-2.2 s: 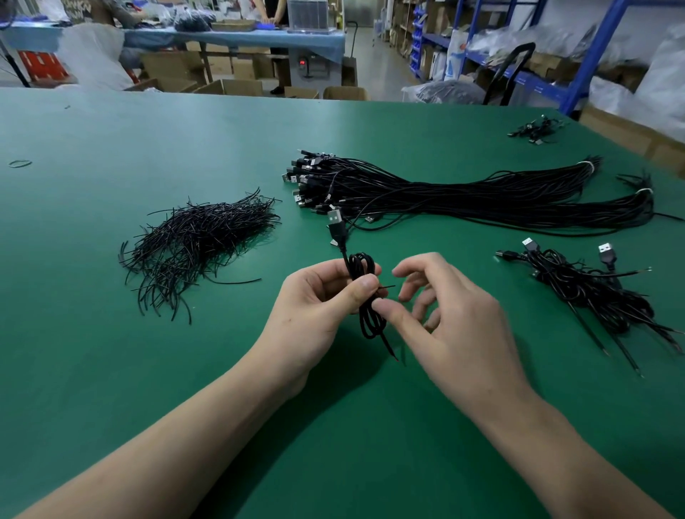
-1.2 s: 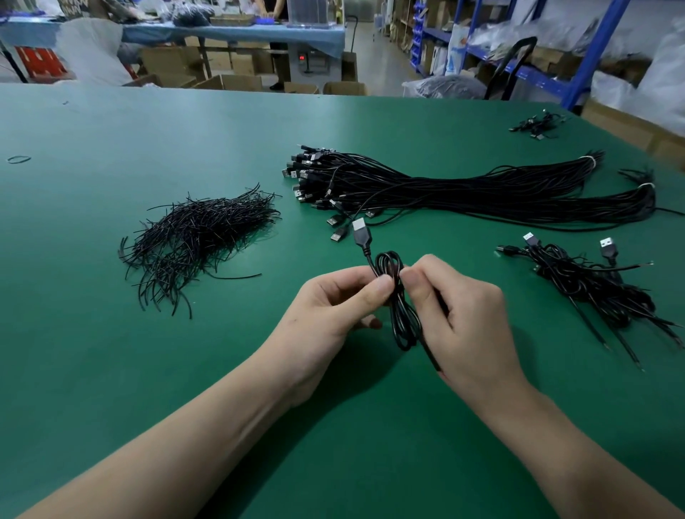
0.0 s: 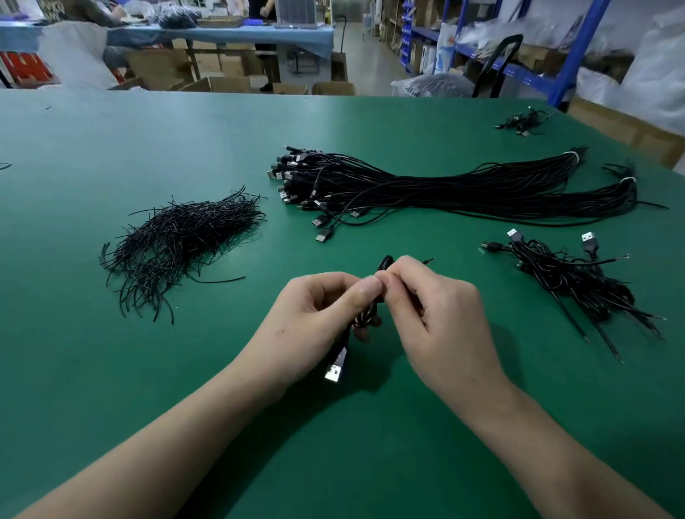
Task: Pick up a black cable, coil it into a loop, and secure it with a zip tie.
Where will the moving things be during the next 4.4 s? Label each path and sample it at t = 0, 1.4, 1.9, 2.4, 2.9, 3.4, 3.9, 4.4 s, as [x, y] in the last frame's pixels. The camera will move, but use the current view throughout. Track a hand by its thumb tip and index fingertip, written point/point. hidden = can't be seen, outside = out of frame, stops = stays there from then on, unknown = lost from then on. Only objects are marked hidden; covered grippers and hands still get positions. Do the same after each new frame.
black USB cable: [368, 305] [376, 299] [385, 282] [378, 286] [384, 276] [377, 302] [388, 298] [363, 285]
left hand: [379, 277]/[378, 310] [379, 295]/[366, 310] [379, 286]/[379, 285] [383, 287]/[377, 301] [358, 264]/[365, 293] [380, 285]/[372, 309] [382, 295]/[366, 293] [369, 279]/[360, 293]
right hand: [383, 272]/[392, 302] [384, 269]/[403, 311] [396, 265]/[405, 306] [388, 266]/[406, 304] [396, 259]/[399, 299] [387, 266]/[404, 307] [380, 295]/[399, 316] [371, 275]/[369, 295]

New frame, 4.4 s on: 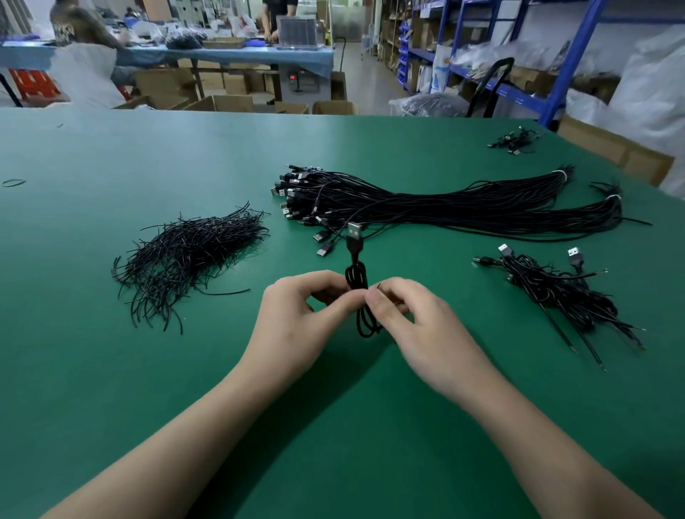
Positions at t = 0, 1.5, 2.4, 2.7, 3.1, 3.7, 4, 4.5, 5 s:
black USB cable: [362, 297] [544, 261] [544, 261] hidden hidden hidden hidden hidden hidden
black USB cable: hidden [366, 157] [391, 189] [418, 177] [397, 199] [436, 136] [484, 131] [422, 176] [490, 126]
left hand: [367, 292]/[359, 305] [334, 156]/[348, 169] [371, 226]/[364, 234] [377, 206]/[383, 201] [374, 192]/[383, 200] [392, 129]/[422, 145] [445, 212]/[434, 233] [428, 149]/[395, 160] [428, 185]/[448, 179]
right hand: [369, 288]/[367, 307] [394, 210]/[410, 190] [405, 150]/[363, 169] [427, 157]/[413, 159] [377, 181]/[382, 210] [438, 117]/[455, 155] [500, 73]/[463, 91] [416, 128]/[398, 199] [502, 59]/[447, 54]

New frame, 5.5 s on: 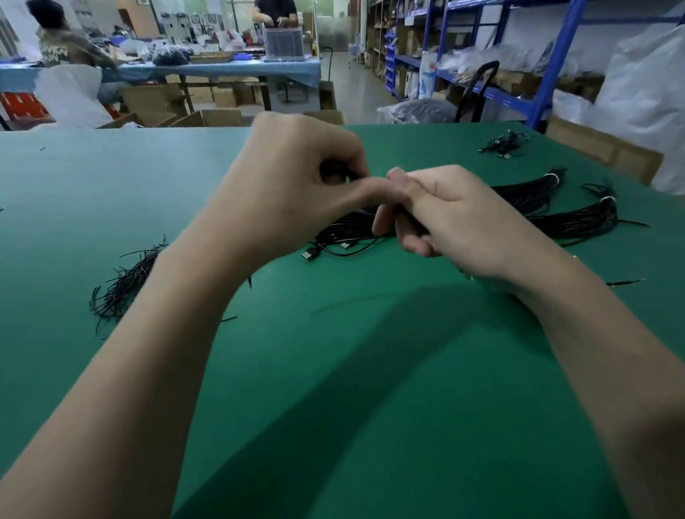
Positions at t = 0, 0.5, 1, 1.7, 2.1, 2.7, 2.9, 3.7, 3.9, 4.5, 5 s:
black USB cable: [409, 209] [440, 176] [420, 187] [408, 230] [422, 239] [409, 234] [405, 228] [363, 244] [370, 255] [407, 226] [390, 259]
left hand: [403, 185]/[362, 199] [409, 197]/[416, 224] [400, 195]/[392, 210] [399, 211]/[384, 222] [407, 215]/[402, 215] [401, 192]/[402, 211] [397, 177]/[395, 199] [382, 215]/[338, 241] [388, 231]/[353, 279] [404, 197]/[387, 241] [396, 232]/[396, 277]
right hand: [391, 165]/[387, 233] [414, 109]/[363, 128] [405, 168]/[417, 207] [388, 238]/[392, 267] [403, 234]/[407, 275] [414, 201]/[411, 244] [410, 189]/[354, 235] [340, 252]/[353, 250] [357, 252]/[358, 270] [411, 212]/[400, 256] [388, 252]/[396, 279]

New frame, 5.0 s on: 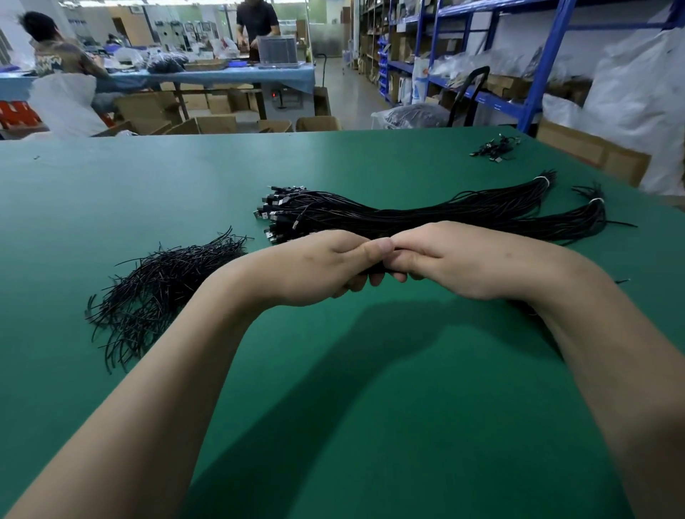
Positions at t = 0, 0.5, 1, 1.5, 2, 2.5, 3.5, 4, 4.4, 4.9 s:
black USB cable: [383, 263] [342, 255] [357, 321] [383, 315] [368, 328] [354, 341] [351, 347] [347, 342] [344, 337] [345, 336]
black twist tie: hidden hidden hidden hidden [249, 312] [336, 329] [343, 353] [353, 345] [354, 334] [355, 331]
left hand: [388, 237]/[389, 281] [336, 242]/[346, 277] [356, 313]/[361, 356] [219, 304]/[234, 294] [260, 305]/[261, 311] [331, 323]/[335, 328] [341, 355]/[345, 321] [338, 349]/[338, 309] [339, 344]/[341, 312] [340, 339]/[344, 320]
right hand: [381, 256]/[389, 283] [367, 241]/[353, 280] [351, 305]/[339, 347] [379, 294]/[361, 319] [361, 307]/[345, 333] [349, 322]/[335, 347] [339, 331]/[317, 353] [341, 347]/[305, 338] [337, 344]/[313, 346] [339, 354]/[341, 365]

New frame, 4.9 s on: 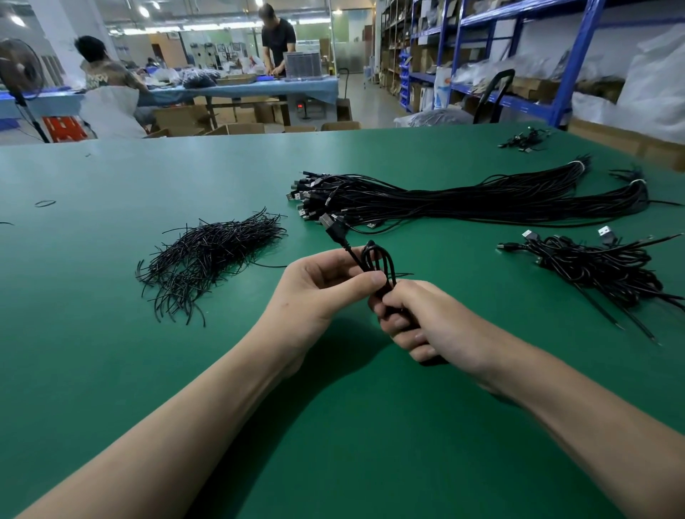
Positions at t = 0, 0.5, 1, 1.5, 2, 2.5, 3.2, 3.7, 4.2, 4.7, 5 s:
black USB cable: [385, 281] [379, 281] [375, 277] [375, 264] [371, 267] [360, 270] [364, 277] [380, 298] [385, 294] [388, 279] [397, 276]
black twist tie: [395, 276] [392, 276] [389, 270] [392, 258] [390, 260] [379, 265] [379, 277] [386, 290] [388, 286] hidden hidden
left hand: [381, 282]/[383, 268] [379, 276]/[383, 272] [379, 278]/[377, 259] [374, 272]/[379, 276] [377, 268]/[379, 284] [370, 265]/[375, 274] [375, 270]/[380, 280] [391, 295]/[396, 295] [389, 293]/[390, 282] [387, 271]/[392, 265] [372, 252]/[383, 287]
right hand: [379, 299]/[381, 311] [388, 288]/[375, 312] [381, 275]/[379, 302] [382, 266]/[379, 299] [375, 275]/[378, 309] [376, 277]/[380, 255] [381, 275]/[392, 279] [383, 287]/[400, 292] [388, 271]/[421, 310] [399, 264]/[408, 296] [410, 245]/[441, 288]

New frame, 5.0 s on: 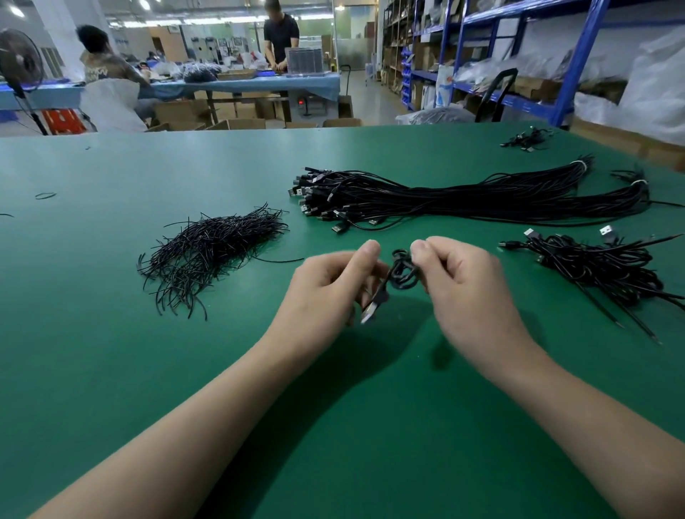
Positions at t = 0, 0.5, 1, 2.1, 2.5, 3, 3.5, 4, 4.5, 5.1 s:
black USB cable: [400, 272] [399, 267] [392, 271] [386, 284] [394, 289] [400, 269] [393, 278] [402, 280] [388, 273] [584, 246]
left hand: [376, 248]/[386, 283] [398, 263]/[385, 266] [389, 248]/[405, 298] [394, 259]/[390, 305] [402, 275]/[393, 298] [396, 264]/[389, 273] [402, 266]/[388, 301] [408, 274]/[384, 277] [378, 263]/[380, 300] [394, 232]/[385, 222]
right hand: [414, 241]/[445, 284] [405, 263]/[421, 285] [407, 245]/[436, 286] [400, 253]/[428, 290] [398, 254]/[429, 296] [410, 248]/[428, 290] [400, 251]/[421, 294] [401, 266]/[428, 289] [388, 270]/[392, 286] [568, 244]/[600, 227]

